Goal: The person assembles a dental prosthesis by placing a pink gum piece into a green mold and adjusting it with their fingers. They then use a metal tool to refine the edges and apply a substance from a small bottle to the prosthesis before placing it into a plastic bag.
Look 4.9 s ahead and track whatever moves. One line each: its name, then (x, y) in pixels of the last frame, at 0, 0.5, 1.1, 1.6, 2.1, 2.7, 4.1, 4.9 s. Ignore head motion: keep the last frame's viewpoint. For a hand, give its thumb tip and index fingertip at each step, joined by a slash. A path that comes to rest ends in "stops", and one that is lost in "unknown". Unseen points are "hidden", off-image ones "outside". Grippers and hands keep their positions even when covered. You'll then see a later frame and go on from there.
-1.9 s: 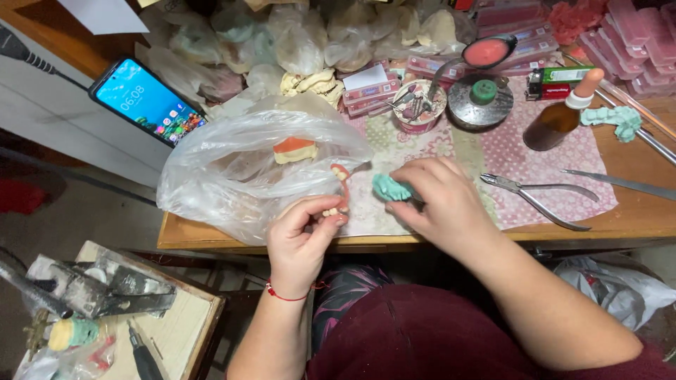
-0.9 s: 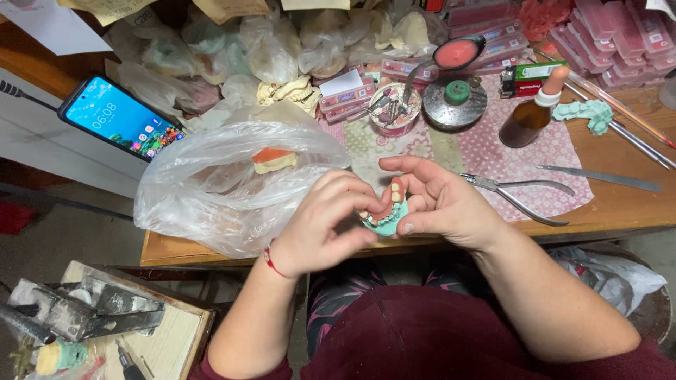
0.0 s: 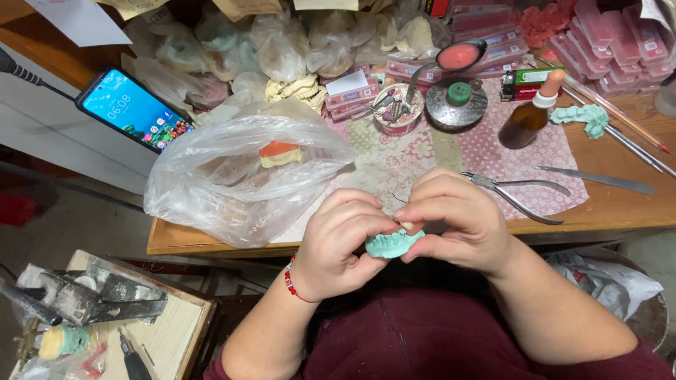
green dental cast: (393, 244) (396, 257) (393, 266) (381, 268) (316, 206) (337, 193) hidden hidden
pink partial denture: (401, 225) (397, 241) (388, 256) (374, 260) hidden hidden hidden hidden
translucent plastic bag: (245, 175) (245, 175) (245, 175) (245, 175) (245, 175) (308, 198) (321, 186) (321, 186)
white handwritten paper note: hidden hidden hidden hidden hidden (150, 203) (216, 325) (350, 293)
left hand: (397, 243)/(397, 230) (401, 256)/(398, 239) (406, 270)/(390, 249) (392, 286)/(375, 260) (222, 188)/(205, 172) (240, 251)/(222, 195) (218, 311)/(190, 303) (328, 335)/(321, 328)
right hand: (399, 255)/(399, 220) (403, 269)/(405, 235) (411, 269)/(398, 246) (396, 268)/(388, 251) (320, 214)/(307, 189) (346, 206)/(351, 192) (265, 331)/(249, 279) (367, 238)/(368, 222)

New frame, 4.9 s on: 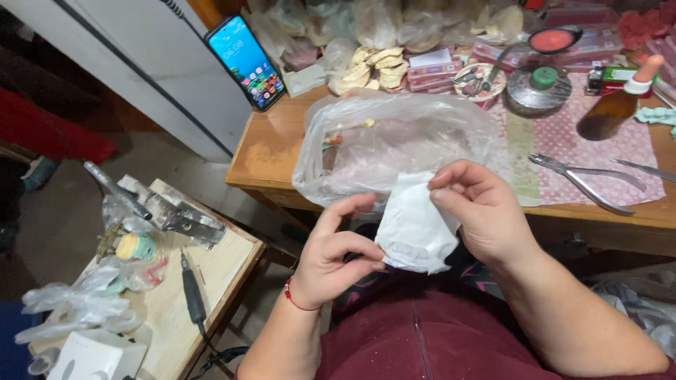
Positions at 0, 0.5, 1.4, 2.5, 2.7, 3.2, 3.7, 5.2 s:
white handwritten paper note: (418, 223) (426, 205) (421, 218) (392, 205) (392, 213) (405, 205) (410, 204) (427, 220)
left hand: (387, 261)/(382, 252) (404, 241)/(405, 232) (413, 238)/(401, 226) (391, 212)/(373, 179) (385, 214)/(371, 187) (355, 203)/(337, 209) (401, 224)/(397, 200) (404, 232)/(404, 199)
right hand: (431, 194)/(434, 180) (437, 184)/(434, 174) (425, 214)/(449, 210) (417, 220)/(411, 212) (418, 217)/(424, 224) (427, 205)/(430, 193) (433, 201)/(440, 201) (451, 196)/(466, 194)

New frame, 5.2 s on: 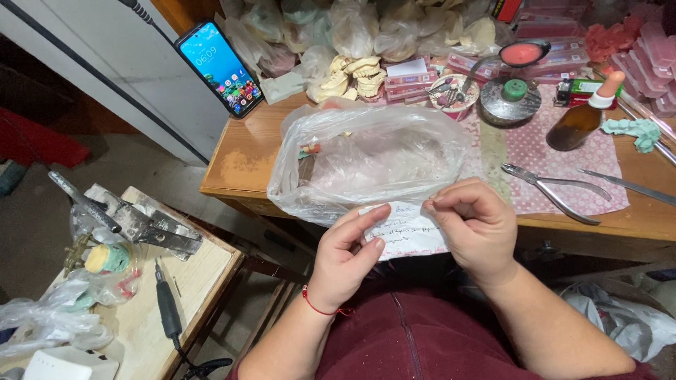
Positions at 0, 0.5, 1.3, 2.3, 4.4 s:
translucent plastic bag: (368, 158) (368, 158) (368, 158) (368, 158) (286, 147)
white handwritten paper note: (404, 230) (395, 204) (392, 212) (390, 210) hidden
left hand: (382, 241)/(382, 208) (379, 235)/(360, 193) (376, 239)/(369, 198) (370, 233)/(350, 194) (269, 207)/(273, 204)
right hand: (428, 204)/(442, 203) (391, 237)/(391, 247) (426, 209)/(435, 223) (424, 214)/(420, 174) (300, 140)/(290, 123)

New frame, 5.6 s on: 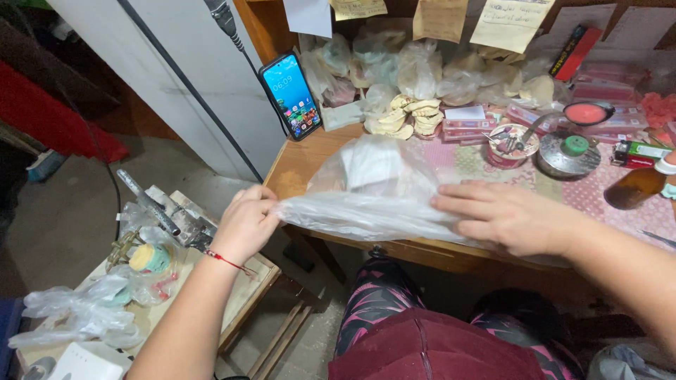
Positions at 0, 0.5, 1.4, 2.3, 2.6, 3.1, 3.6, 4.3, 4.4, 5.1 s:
translucent plastic bag: (372, 193) (359, 185) (358, 173) (363, 174) (367, 177) (368, 185) (357, 190) (356, 190) (354, 194) (328, 302)
left hand: (278, 211)/(278, 219) (275, 198)/(305, 177) (347, 150)/(324, 144) (354, 138)/(335, 125) (361, 164)/(345, 138) (334, 167)/(333, 174) (328, 158)/(317, 160) (363, 249)/(348, 254) (360, 257)/(348, 256) (293, 279)/(304, 248)
right hand: (463, 229)/(459, 227) (384, 255)/(391, 254) (342, 155)/(344, 144) (348, 135)/(340, 130) (346, 135)/(347, 130) (333, 151)/(336, 153) (339, 177)/(325, 150) (331, 139)/(340, 143) (323, 146)/(332, 144) (326, 302)/(283, 234)

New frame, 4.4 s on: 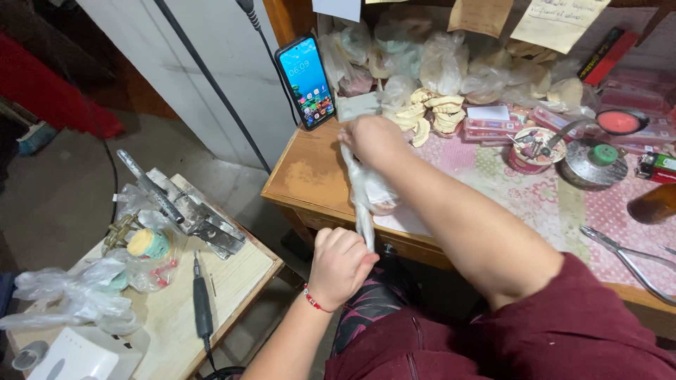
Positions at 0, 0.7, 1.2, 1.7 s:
translucent plastic bag: (372, 190) (340, 301) (295, 296) (323, 195)
white handwritten paper note: hidden hidden (296, 285) (332, 186)
left hand: (379, 258)/(364, 255) (306, 276)/(316, 243) (260, 321)/(288, 277) (305, 186)/(320, 176)
right hand: (341, 137)/(350, 136) (341, 303)/(301, 231) (344, 203)/(379, 147) (378, 274)/(375, 260)

